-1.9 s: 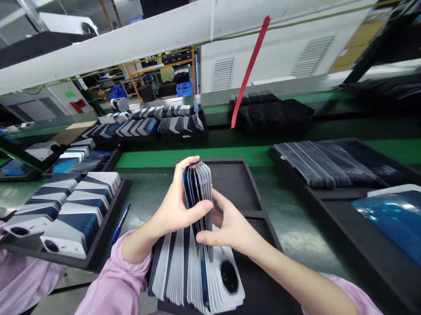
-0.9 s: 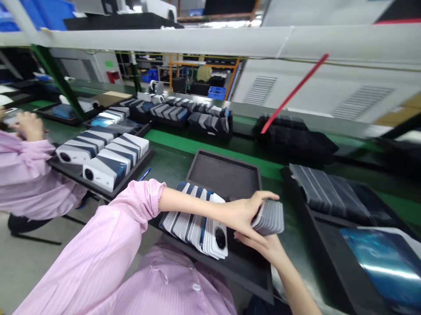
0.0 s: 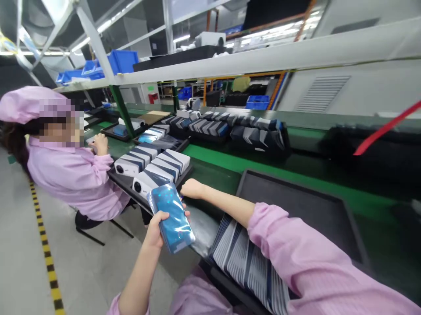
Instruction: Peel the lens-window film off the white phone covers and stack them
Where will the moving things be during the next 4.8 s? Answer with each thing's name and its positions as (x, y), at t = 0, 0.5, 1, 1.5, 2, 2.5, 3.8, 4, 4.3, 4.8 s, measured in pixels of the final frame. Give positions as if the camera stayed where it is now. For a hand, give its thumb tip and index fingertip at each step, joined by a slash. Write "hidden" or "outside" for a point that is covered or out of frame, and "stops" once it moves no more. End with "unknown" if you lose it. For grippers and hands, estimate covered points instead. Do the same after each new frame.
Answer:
stack of white phone covers with blue film: (171, 217) (254, 190) (293, 201) (285, 196) (284, 225) (280, 272) (277, 255) (279, 257) (268, 248) (270, 249)
blue pen: (275, 203) (348, 210) (330, 215) (352, 217) outside (381, 305) outside outside outside outside
phone cover with blue film: (174, 217) (257, 191) (297, 202) (318, 200) (382, 243) (315, 266) (284, 253) (290, 257) (306, 266) outside
left hand: (169, 214)/(178, 199) (260, 190)/(267, 186) (305, 205)/(302, 200) (302, 200)/(304, 198) (297, 218)/(310, 219) (293, 252)/(320, 267) (275, 235)/(298, 250) (282, 237)/(301, 252) (295, 266)/(290, 250) (268, 250)/(269, 236)
right hand: (180, 196)/(182, 193) (319, 195)/(315, 200) (302, 200)/(310, 206) (321, 197)/(325, 201) (396, 242)/(394, 240) (314, 263)/(330, 254) (315, 314)/outside outside/(344, 312) (309, 284)/(347, 298) outside

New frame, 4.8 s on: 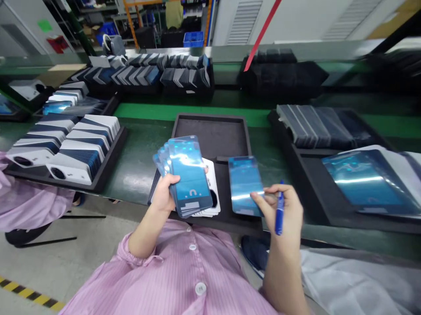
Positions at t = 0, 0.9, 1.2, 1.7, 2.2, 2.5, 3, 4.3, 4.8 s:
stack of white phone covers with blue film: (185, 176) (189, 177) (188, 177) (187, 176) (186, 175) (186, 176) (186, 176) (201, 184) (191, 183)
blue pen: (280, 209) (251, 229) (249, 229) (250, 234) (244, 233) (248, 230) (248, 234) (272, 213) (254, 191)
phone cover with blue film: (245, 186) (231, 185) (231, 185) (231, 185) (231, 185) (231, 185) (231, 185) hidden hidden
phone cover with blue film: (190, 173) (204, 174) (204, 174) (204, 175) (203, 174) (203, 175) (203, 175) (236, 190) (231, 190)
left hand: (181, 177)/(188, 166) (199, 181)/(199, 173) (197, 181)/(195, 171) (195, 175)/(198, 173) (194, 173)/(197, 171) (194, 173)/(198, 171) (193, 173)/(197, 171) (211, 187)/(206, 176) (199, 177)/(195, 170)
right hand: (248, 190)/(266, 193) (208, 210)/(214, 220) (207, 210)/(214, 221) (205, 214)/(212, 224) (202, 215)/(208, 220) (205, 214)/(210, 222) (206, 215)/(214, 228) (232, 194)/(235, 186) (240, 180)/(249, 171)

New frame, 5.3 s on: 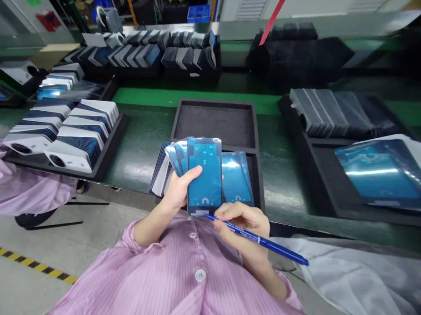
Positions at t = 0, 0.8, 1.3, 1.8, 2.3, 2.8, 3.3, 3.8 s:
stack of white phone covers with blue film: (192, 172) (189, 171) (190, 171) (189, 172) (202, 181) (192, 174) stops
blue pen: (257, 239) (277, 234) (253, 241) (260, 224) (266, 210) (291, 195) (269, 230) (250, 229)
phone cover with blue film: (205, 176) (205, 174) (199, 171) (199, 171) (227, 186) (249, 180) (228, 189) (228, 189)
phone cover with blue film: hidden hidden hidden hidden (207, 180) (196, 175) stops
left hand: (205, 166)/(201, 161) (200, 160)/(201, 159) (185, 152)/(206, 160) (188, 154)/(204, 157) (214, 186)/(213, 169) (197, 164)/(201, 159) (194, 168)/(201, 161) (192, 166)/(193, 162)
right hand: (211, 220)/(219, 227) (237, 212)/(243, 224) (211, 214)/(219, 229) unknown

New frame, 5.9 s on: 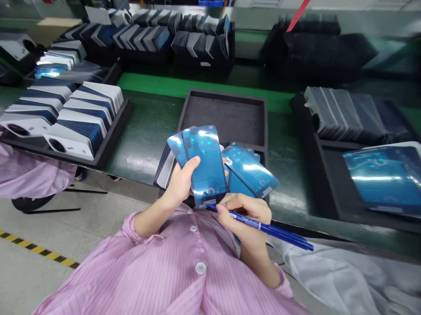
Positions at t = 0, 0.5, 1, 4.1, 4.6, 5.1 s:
stack of white phone covers with blue film: (203, 166) (203, 165) (206, 168) hidden (185, 187) (215, 169)
blue pen: (259, 226) (273, 233) (265, 211) (284, 175) stops
left hand: (201, 156)/(202, 151) (189, 145)/(200, 147) (203, 153)/(209, 152) unknown
right hand: (214, 204)/(226, 218) (227, 210)/(240, 223) (226, 189)/(241, 188) (226, 179)/(264, 140) (228, 171)/(261, 141) (250, 155)/(280, 137)

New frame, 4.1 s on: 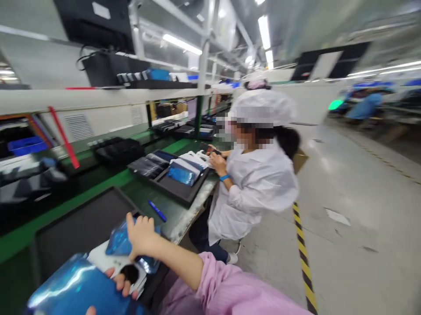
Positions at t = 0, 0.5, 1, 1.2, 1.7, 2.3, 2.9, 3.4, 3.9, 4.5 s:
stack of white phone covers with blue film: hidden outside (94, 285) (100, 234) (144, 218) (139, 223) (142, 219) (141, 220) (144, 220) (144, 208)
right hand: (130, 267)/(129, 212) (130, 256)/(129, 213) (125, 233)/(135, 203) (129, 226)/(133, 204) (143, 225)/(134, 197) (135, 241)/(133, 204) (138, 245)/(135, 209) (138, 250)/(130, 214) (133, 247)/(129, 215) (125, 236)/(130, 197)

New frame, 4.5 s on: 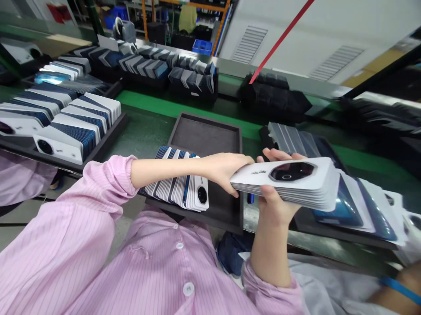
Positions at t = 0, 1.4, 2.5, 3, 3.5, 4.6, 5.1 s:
stack of white phone covers with blue film: (286, 181) (210, 186) (209, 188) (208, 184) (208, 183) (206, 183) (204, 184)
row of white and blue phone covers: (176, 179) (176, 179) (185, 176) (186, 172) (178, 174) (180, 176) (173, 174)
left hand: (237, 198)/(253, 171) (198, 170)/(213, 159) (179, 165)/(173, 150) (188, 163)/(192, 147) (198, 165)/(201, 155) (205, 161)/(203, 155) (204, 157)/(202, 155)
right hand: (255, 184)/(289, 156) (200, 186)/(227, 165) (200, 188)/(212, 176) (202, 178)/(202, 174) (203, 176)/(204, 172) (201, 173)/(197, 169) unknown

